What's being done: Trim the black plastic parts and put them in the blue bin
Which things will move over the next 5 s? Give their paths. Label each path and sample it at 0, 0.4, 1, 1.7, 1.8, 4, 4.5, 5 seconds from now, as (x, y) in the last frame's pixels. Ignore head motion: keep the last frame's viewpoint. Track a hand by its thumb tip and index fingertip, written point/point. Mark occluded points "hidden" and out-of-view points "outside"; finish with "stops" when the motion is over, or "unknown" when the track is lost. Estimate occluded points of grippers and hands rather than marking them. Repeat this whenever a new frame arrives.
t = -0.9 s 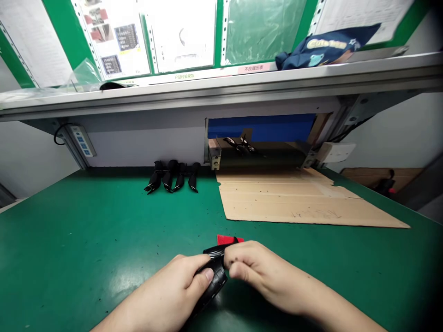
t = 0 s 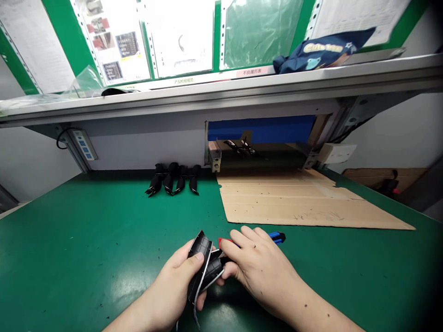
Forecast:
blue utility knife: (271, 239) (273, 244) (239, 247) (239, 255) (242, 247) hidden hidden hidden
short black plastic shells: (205, 267) (207, 268) (209, 264) (210, 262) (210, 262) outside outside hidden
left hand: (205, 248)/(214, 253) (209, 251)/(214, 257) (204, 247)/(215, 247) (208, 252)/(215, 246) (207, 252)/(215, 243) unknown
right hand: (215, 266)/(230, 258) (216, 261)/(230, 263) (229, 263)/(231, 256) (226, 251)/(238, 268) (228, 249)/(238, 262) outside outside unknown

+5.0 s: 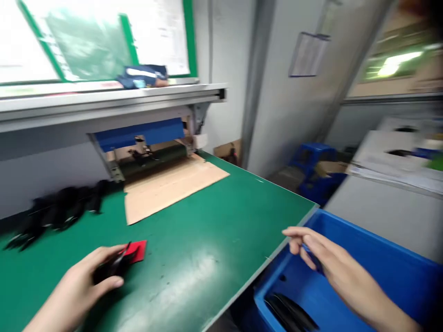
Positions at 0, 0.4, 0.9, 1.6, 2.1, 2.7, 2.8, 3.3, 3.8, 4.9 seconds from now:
blue utility knife: (313, 258) (135, 227) (79, 261) (122, 230) (87, 258) (96, 261) (97, 261) (105, 263) (122, 253) (123, 228)
long curved black plastic shell: (94, 262) (51, 275) (23, 286) (27, 287) (31, 286) (34, 285) (37, 284) (58, 275) (48, 273) (22, 299)
long curved black plastic shell: hidden hidden hidden (54, 260) (54, 260) (54, 260) (54, 260) (76, 271) (93, 280) (43, 276)
right hand: (307, 236)/(285, 233) (82, 297)/(90, 257) (58, 285)/(85, 263) (72, 275)/(109, 269) (63, 276)/(95, 270) (59, 277)/(93, 279) (64, 270)/(98, 280) (85, 271)/(91, 275) (127, 244)/(110, 258) (63, 287)/(103, 265)

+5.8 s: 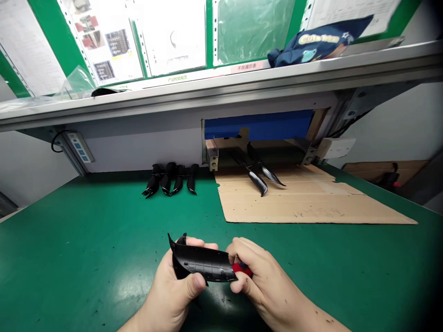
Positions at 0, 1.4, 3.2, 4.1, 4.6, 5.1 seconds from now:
blue utility knife: hidden (226, 300) hidden hidden (289, 185) (300, 190)
long curved black plastic shell: (179, 266) (186, 268) outside hidden hidden hidden
long curved black plastic shell: (203, 262) (193, 261) outside hidden hidden hidden
black plastic parts on a sprue: (256, 170) (256, 170) (256, 170) (256, 170) (256, 170) (270, 169)
left hand: (201, 275)/(197, 245) (167, 234)/(185, 232) outside unknown
right hand: (240, 284)/(236, 277) (202, 291)/(201, 283) unknown

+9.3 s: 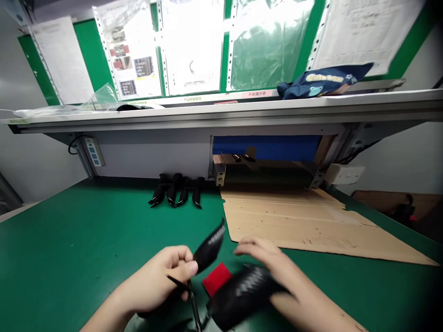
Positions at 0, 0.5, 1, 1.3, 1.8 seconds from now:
black plastic parts on a sprue: (208, 286) (235, 318) (218, 273) (211, 254) (221, 259)
left hand: (198, 262)/(194, 272) (234, 330)/(207, 330) outside (198, 245)/(193, 261) (210, 267)/(207, 279)
right hand: (259, 266)/(238, 255) (231, 312)/(235, 311) (243, 321)/(250, 327) (241, 249)/(243, 246) (240, 271)/(232, 250)

